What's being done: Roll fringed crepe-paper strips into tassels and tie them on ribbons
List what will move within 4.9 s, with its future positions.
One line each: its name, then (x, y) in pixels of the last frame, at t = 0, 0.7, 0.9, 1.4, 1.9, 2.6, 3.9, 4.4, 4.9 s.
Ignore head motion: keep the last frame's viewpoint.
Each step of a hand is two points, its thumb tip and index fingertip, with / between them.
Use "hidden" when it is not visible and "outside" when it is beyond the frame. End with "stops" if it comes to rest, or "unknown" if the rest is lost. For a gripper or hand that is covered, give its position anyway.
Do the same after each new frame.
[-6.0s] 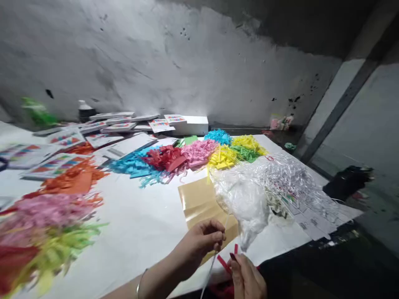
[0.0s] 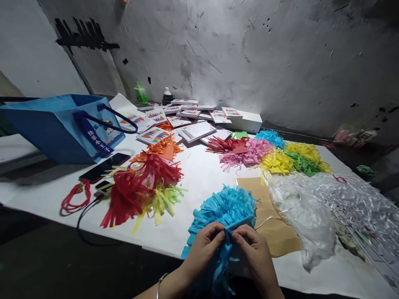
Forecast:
stack of blue fringed paper: (223, 220) (224, 217) (224, 218) (223, 218) (223, 217) (223, 215) (210, 196) (205, 134) (206, 147)
left hand: (228, 231)/(228, 238) (230, 234)/(229, 241) (228, 233)/(228, 240) (227, 229)/(225, 238) (227, 231)/(227, 240) (227, 229)/(233, 227) (188, 179)/(191, 171) (200, 119)/(198, 116) (246, 213)/(254, 211)
right hand: (232, 233)/(231, 242) (237, 238)/(233, 239) (234, 237)/(236, 245) (237, 232)/(236, 241) (237, 234)/(235, 239) (240, 234)/(231, 228) unknown

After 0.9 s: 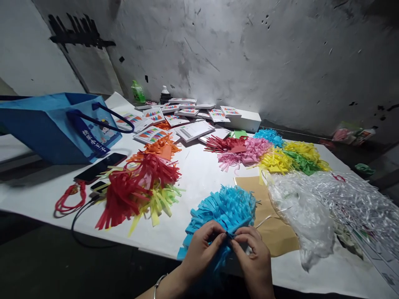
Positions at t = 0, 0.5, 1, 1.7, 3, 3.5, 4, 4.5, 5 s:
stack of blue fringed paper: (222, 218) (221, 218) (221, 218) (221, 215) (208, 196) (203, 133) (204, 147) stops
blue fringed paper strip: hidden hidden hidden hidden hidden hidden (247, 223) (244, 242) (286, 221)
left hand: (226, 233)/(225, 241) (225, 229)/(223, 239) (225, 232)/(225, 241) (225, 229)/(231, 227) (185, 179)/(188, 171) (197, 118)/(196, 114) (245, 213)/(253, 211) (246, 209)/(241, 218) (252, 249)/(250, 246)
right hand: (232, 237)/(234, 246) (235, 233)/(234, 242) (235, 235)/(233, 239) (238, 235)/(229, 229) unknown

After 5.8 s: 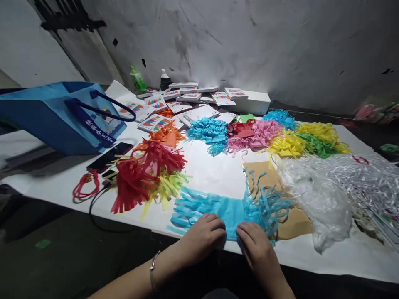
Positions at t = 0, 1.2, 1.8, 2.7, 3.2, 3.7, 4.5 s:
blue fringed paper strip: (229, 214) (232, 215) (234, 217) (238, 210) (240, 210) (234, 210) (232, 213)
left hand: (222, 237)/(227, 237) (222, 232)/(229, 230) (222, 216)/(223, 221) (226, 201)/(224, 204) (227, 201)/(224, 203) (229, 214)/(230, 214) (223, 206)/(219, 208)
right hand: (240, 237)/(235, 229) (241, 229)/(239, 229) (246, 222)/(243, 222) (270, 225)/(271, 225) (282, 226)/(277, 217) (241, 219)/(234, 213) (246, 211)/(244, 215)

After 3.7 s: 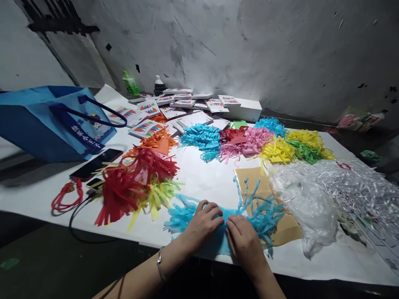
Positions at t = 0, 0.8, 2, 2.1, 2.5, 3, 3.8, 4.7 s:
blue fringed paper strip: (226, 218) (224, 221) (224, 223) (224, 224) (223, 227) (227, 231) (228, 227) (312, 262)
left hand: (222, 223)/(223, 223) (215, 215)/(211, 217) (215, 220)/(211, 223) (216, 219)/(212, 222) (220, 224)/(218, 226) (219, 225)/(218, 228) (227, 225)/(222, 229) (282, 238)/(285, 237)
right hand: (233, 228)/(226, 222) (238, 220)/(237, 224) (235, 225)/(232, 229) (233, 226)/(228, 228) (227, 226)/(224, 229) (238, 235)/(232, 236) (231, 228)/(227, 232) (348, 281)/(320, 261)

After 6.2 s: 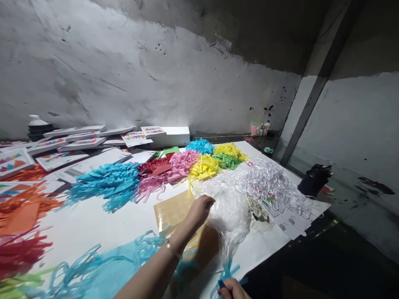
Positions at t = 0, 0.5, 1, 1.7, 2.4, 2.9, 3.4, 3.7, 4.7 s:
blue fringed paper strip: hidden hidden (206, 287) outside outside outside outside outside outside
left hand: (217, 202)/(216, 204) (218, 198)/(217, 199) (178, 265)/(180, 267) outside outside outside outside outside outside

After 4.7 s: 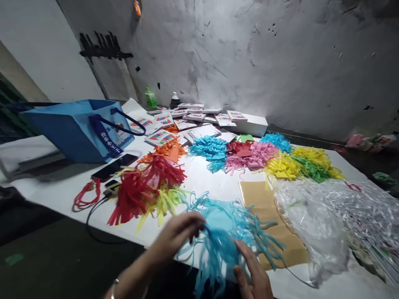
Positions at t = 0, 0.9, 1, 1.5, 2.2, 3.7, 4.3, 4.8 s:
blue fringed paper strip: (215, 249) (164, 166) stops
blue fringed paper strip: (228, 219) (223, 229) (223, 228) (223, 251) (221, 236) (210, 229) (215, 243) (211, 242)
left hand: (199, 221)/(204, 225) (206, 217)/(209, 203) (220, 263)/(226, 244) (208, 261)/(213, 267) (210, 231)/(211, 236) (184, 210)/(188, 210) (206, 246)/(210, 251) (201, 234)/(200, 238)
right hand: (236, 267)/(233, 245) (223, 260)/(224, 244) (225, 262)/(225, 248) (232, 279)/(223, 276) (223, 240)/(227, 232) (223, 241)/(216, 245) (227, 249)/(221, 253) (225, 234)/(222, 237)

